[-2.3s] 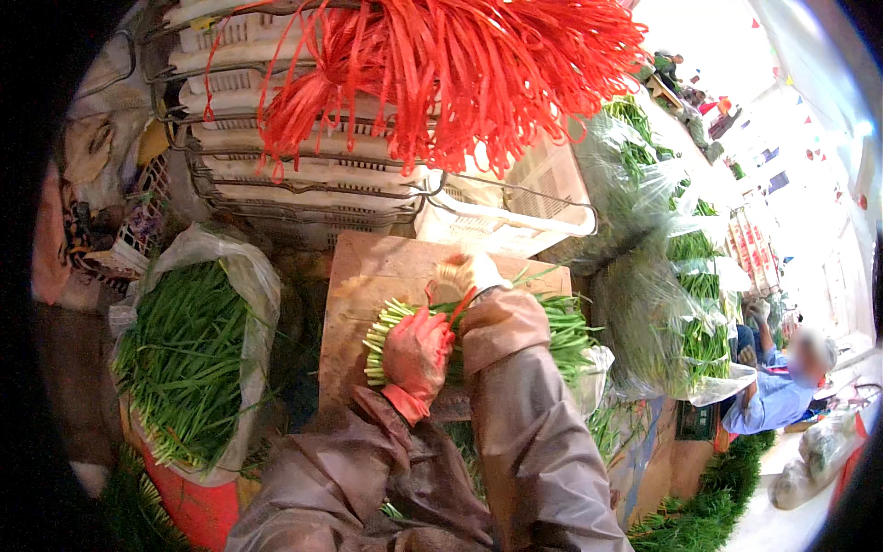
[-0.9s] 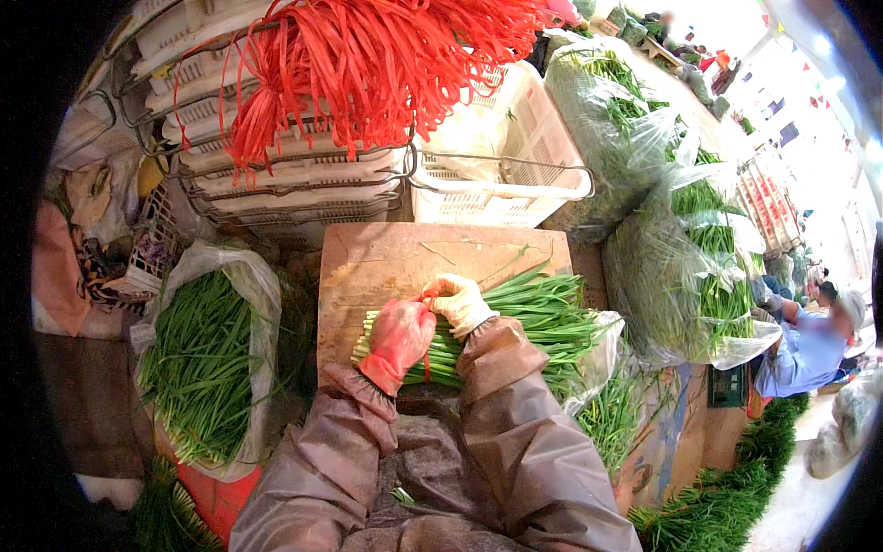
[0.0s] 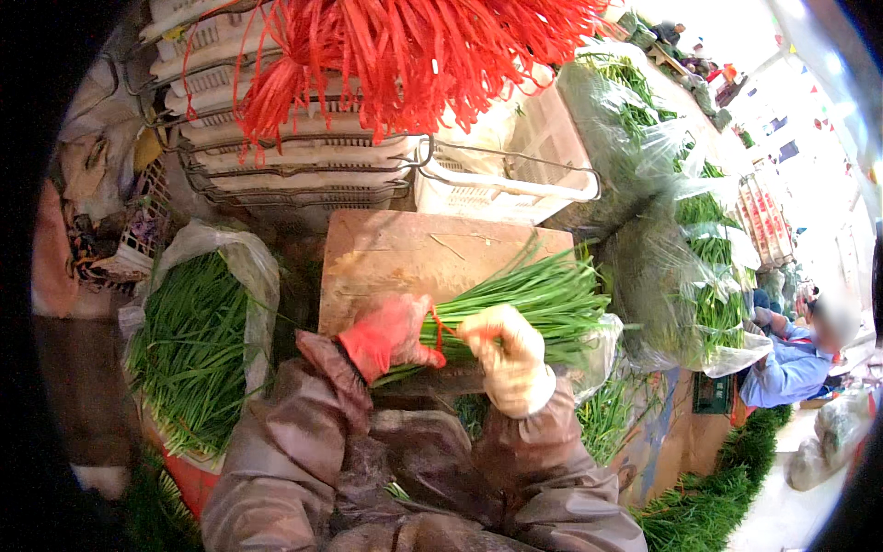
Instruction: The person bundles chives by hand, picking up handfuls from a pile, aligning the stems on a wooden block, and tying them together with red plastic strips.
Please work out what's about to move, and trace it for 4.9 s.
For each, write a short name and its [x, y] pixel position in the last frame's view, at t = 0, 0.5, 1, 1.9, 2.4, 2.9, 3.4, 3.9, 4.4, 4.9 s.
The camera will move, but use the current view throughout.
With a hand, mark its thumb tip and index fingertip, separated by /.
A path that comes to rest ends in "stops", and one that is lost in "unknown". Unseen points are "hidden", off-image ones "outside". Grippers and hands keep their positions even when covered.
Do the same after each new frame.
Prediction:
bundle of green chives: [490, 315] [478, 293] [569, 295] [494, 347] [434, 364] [434, 340] [443, 334] [448, 335] [451, 323] [379, 325]
red plastic strip: [439, 334] [423, 300] [492, 362] [441, 290] [406, 336] [390, 351] [396, 358] [383, 384] [401, 371] [351, 423]
left hand: [438, 356]/[425, 312] [415, 274]/[415, 288] [453, 315]/[496, 308] [429, 320]/[428, 320] [412, 350]/[393, 317] [380, 367]/[372, 316] [399, 375]/[374, 316] [405, 364]/[381, 308] [401, 356]/[386, 319] [343, 420]/[350, 375]
right hand: [469, 323]/[470, 321] [457, 353]/[447, 350] [471, 362]/[497, 332] [383, 417]/[380, 391] [423, 326]/[426, 320] [394, 302]/[385, 309] [399, 321]/[399, 341] [406, 379]/[404, 391] [417, 430]/[415, 428] [404, 471]/[407, 416]

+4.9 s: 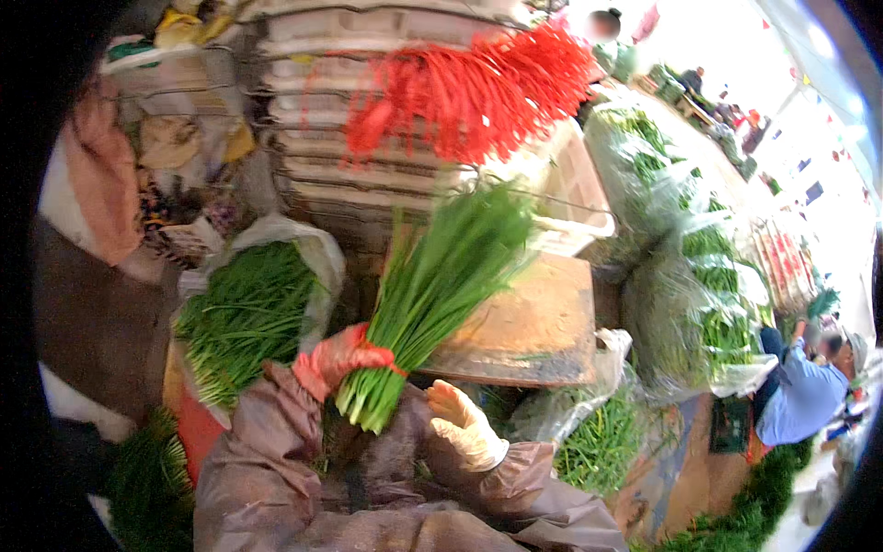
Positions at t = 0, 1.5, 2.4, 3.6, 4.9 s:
bundle of green chives: [430, 293] [165, 435] [144, 521] hidden hidden
red plastic strip: [395, 370] [247, 500] hidden hidden hidden
red plastic strip: hidden hidden hidden [508, 160] [505, 426]
left hand: [392, 360]/[400, 335] [218, 477]/[204, 443] [162, 519]/[160, 530] [286, 409]/[288, 401] [284, 421]/[287, 414]
right hand: [431, 424]/[439, 381] [173, 460]/[131, 456] [364, 378]/[358, 364] [499, 162]/[509, 154] [571, 401]/[569, 398]

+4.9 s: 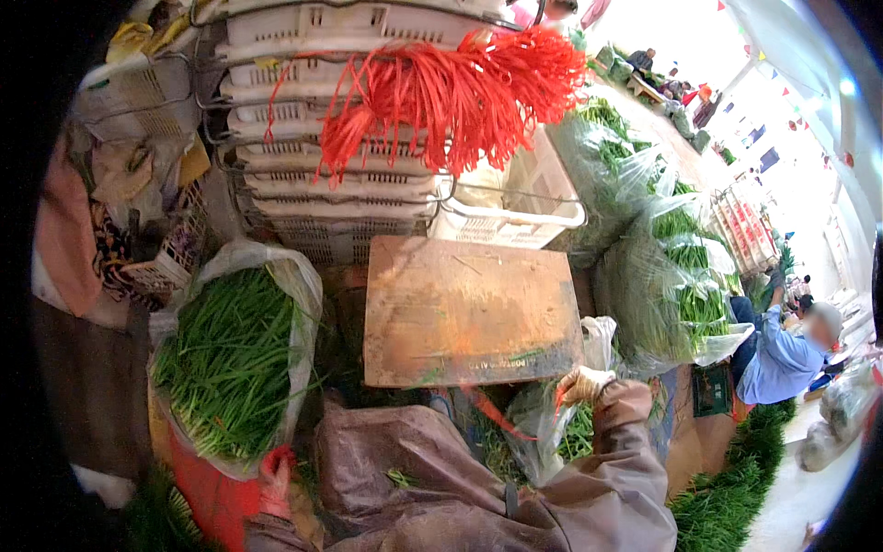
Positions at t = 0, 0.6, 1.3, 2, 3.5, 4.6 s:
red plastic strip: [508, 425] [471, 280] hidden hidden hidden hidden
bundle of green chives: hidden hidden hidden [235, 388] [232, 392] [206, 303]
left hand: [284, 456]/[285, 447] [268, 460]/[266, 450] [243, 478]/[218, 472] [240, 448]/[217, 447] [249, 408]/[224, 396] [234, 418]/[205, 390]
right hand: [568, 393]/[565, 390] [476, 240]/[473, 232] [449, 319]/[446, 282] [250, 401]/[208, 355] [251, 394]/[180, 339] [167, 177]/[216, 78]

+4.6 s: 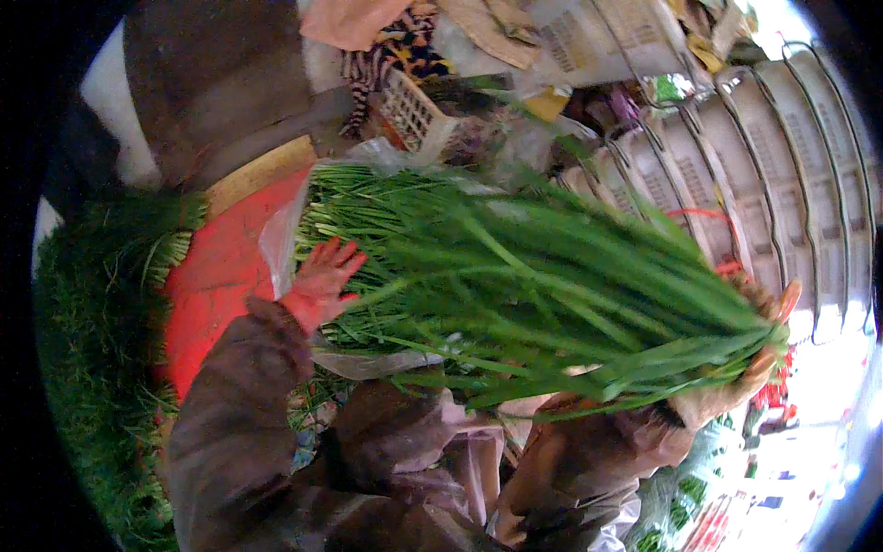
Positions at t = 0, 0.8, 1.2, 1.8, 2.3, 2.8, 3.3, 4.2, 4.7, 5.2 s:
bundle of green chives: [579, 304] [428, 362] [515, 431] [644, 406] [690, 498] outside outside [597, 494] [615, 515] [571, 486]
left hand: [355, 303]/[359, 254] [417, 398]/[454, 396] [469, 506]/[490, 469] [628, 455]/[655, 410] [622, 539]/[649, 514] outside/[662, 521] outside/[665, 529] [640, 474]/[640, 457] [642, 510]/[649, 488] [603, 453]/[599, 458]
right hand: [769, 355]/[777, 282] [423, 499]/[448, 447] [531, 480]/[523, 427] [600, 426]/[598, 403] [647, 538]/[713, 494] outside outside outside outside outside

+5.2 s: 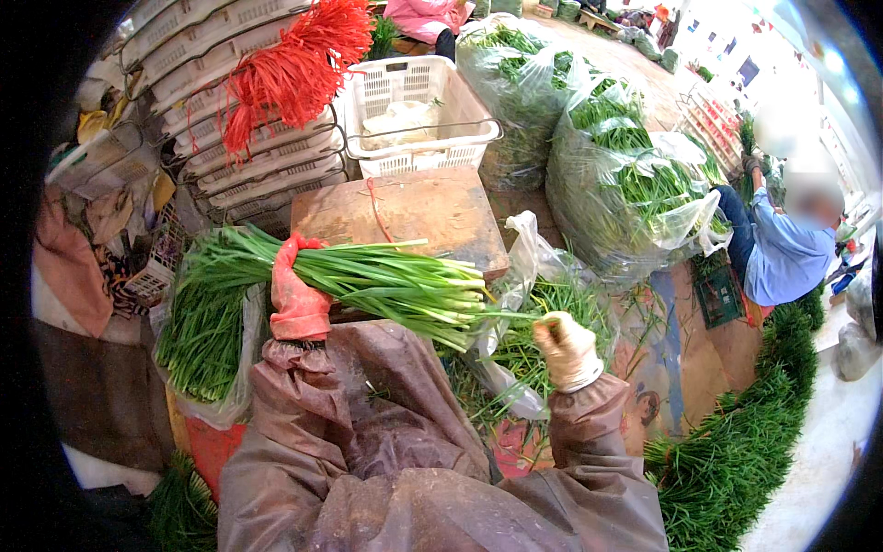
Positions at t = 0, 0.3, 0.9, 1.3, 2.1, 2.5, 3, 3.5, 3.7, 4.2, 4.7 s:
bundle of green chives: [338, 273] [328, 262] [339, 266] [324, 263] [324, 281] [336, 291] [316, 281] [298, 279] [300, 279] [296, 278] [291, 277]
left hand: [290, 238]/[298, 241] [261, 238]/[268, 221] [270, 244]/[276, 220] [253, 254]/[265, 247] [239, 266]/[247, 230] [250, 268]/[268, 262] [248, 263]/[252, 222] [236, 265]/[236, 226] [238, 267]/[237, 224] [264, 267]/[258, 215] [271, 273]/[265, 217]
right hand: [538, 326]/[548, 323] [511, 337]/[537, 302] [469, 288]/[477, 282] [580, 271]/[576, 273] [497, 311]/[505, 298] [459, 314]/[441, 272] [526, 313]/[524, 300] [519, 312]/[527, 298] [506, 319]/[509, 295] [419, 299]/[411, 304] [420, 303]/[413, 309]

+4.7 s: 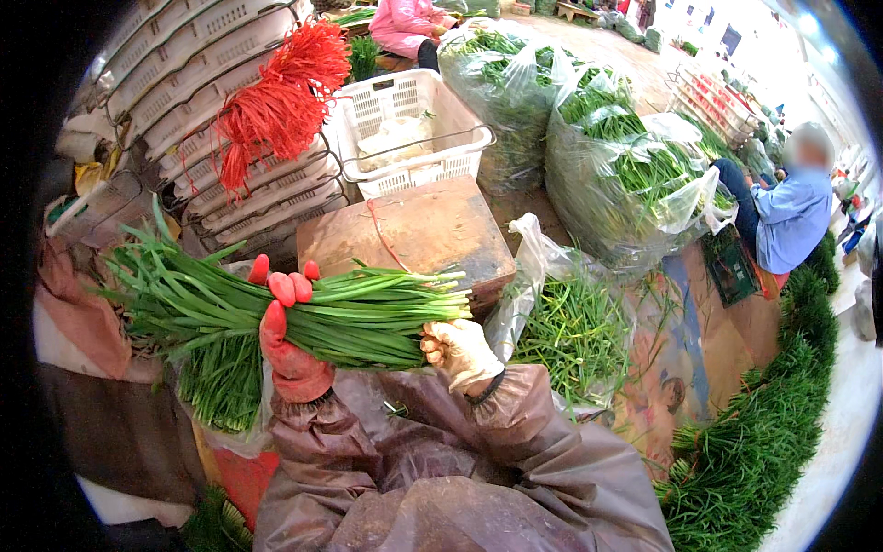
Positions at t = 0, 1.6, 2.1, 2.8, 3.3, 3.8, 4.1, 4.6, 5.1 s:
bundle of green chives: [297, 312] [272, 351] [276, 331] [305, 337] [277, 341] [308, 330] [309, 326] [317, 311] [309, 287]
left hand: [276, 310]/[264, 257] [236, 379]/[218, 345] [252, 337]/[239, 278] [233, 330]/[229, 281] [248, 354]/[237, 305] [229, 298]/[235, 255] [231, 290]/[238, 254] [258, 264]/[264, 253] [263, 242]/[269, 240]
right hand: [428, 320]/[422, 327] [531, 319]/[532, 284] [460, 350]/[454, 332] [461, 328]/[443, 307] [434, 352]/[430, 344] [457, 364]/[421, 324] [479, 349]/[471, 335] [449, 352]/[441, 340] [454, 340]/[436, 299]

